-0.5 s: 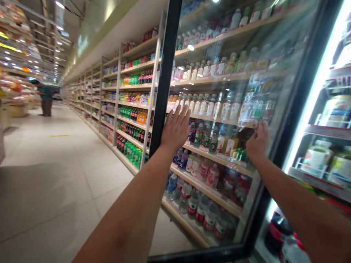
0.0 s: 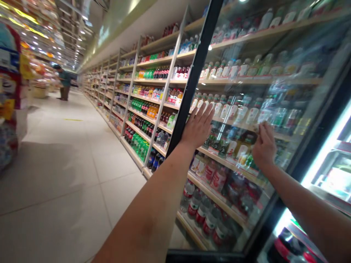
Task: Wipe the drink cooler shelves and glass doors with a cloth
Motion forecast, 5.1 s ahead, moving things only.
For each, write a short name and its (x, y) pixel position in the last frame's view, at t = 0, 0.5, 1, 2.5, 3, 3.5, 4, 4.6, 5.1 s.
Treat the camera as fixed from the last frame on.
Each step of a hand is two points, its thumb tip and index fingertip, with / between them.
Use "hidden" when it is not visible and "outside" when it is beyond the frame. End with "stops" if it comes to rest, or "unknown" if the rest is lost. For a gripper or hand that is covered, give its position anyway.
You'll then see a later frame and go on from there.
small whitish cloth: (260, 128) (245, 123) (251, 122) (225, 133) (226, 137) (213, 138) (211, 134) (212, 113) (220, 117)
framed glass cooler door: (255, 124) (256, 125) (255, 124) (257, 125) (249, 129) (249, 128) (246, 128) (231, 111) (229, 112)
left hand: (211, 127)/(214, 109) (212, 127)/(214, 111) (212, 127)/(215, 111) (211, 144)/(223, 142) (220, 139)/(227, 134) (206, 137)/(215, 132) (202, 141)/(220, 137) (204, 126)/(221, 116) (213, 128)/(226, 116)
right hand: (262, 134)/(261, 121) (246, 131)/(244, 119) (250, 133)/(249, 120) (229, 141)/(238, 124) (237, 150)/(248, 139) (239, 151)/(248, 140) (239, 152)/(246, 140) (238, 150)/(243, 138) (239, 151)/(243, 138)

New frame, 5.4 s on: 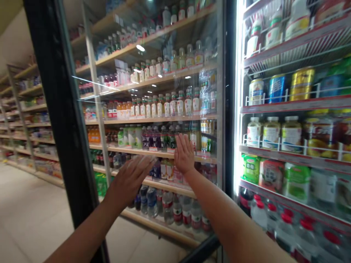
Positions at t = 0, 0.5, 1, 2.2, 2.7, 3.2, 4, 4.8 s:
small whitish cloth: (150, 161) (144, 153) (141, 157) (161, 169) (163, 174) (138, 167) (162, 153) outside
framed glass cooler door: (154, 117) (153, 117) (156, 115) (146, 113) (154, 121) (158, 123) (167, 123) (162, 119)
left hand: (139, 172)/(156, 160) (133, 168)/(149, 155) (132, 175)/(146, 161) (150, 183)/(165, 172) (155, 187)/(164, 175) (131, 201)/(127, 187) (136, 203)/(127, 190) (87, 260)/(77, 242)
right hand: (177, 150)/(176, 136) (176, 150)/(175, 137) (175, 162)/(175, 149) (171, 188)/(173, 174) (166, 193)/(168, 176) (145, 185)/(136, 173) (166, 168)/(160, 159) (129, 194)/(135, 194)

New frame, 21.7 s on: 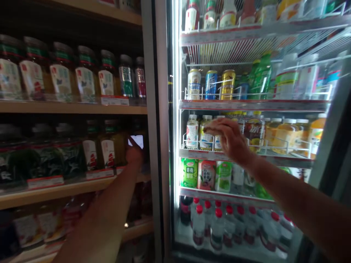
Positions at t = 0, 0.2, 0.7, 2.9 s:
small whitish cloth: (211, 129) (210, 122) (210, 127) (220, 149)
smartphone: (136, 142) (136, 148) (136, 149) (140, 154)
left hand: (145, 146)/(127, 137) (141, 146)/(126, 137) (137, 152)/(128, 139) (198, 182)/(189, 158)
right hand: (221, 135)/(211, 128) (217, 127)/(208, 117) (217, 138)/(208, 123) (231, 157)/(221, 149)

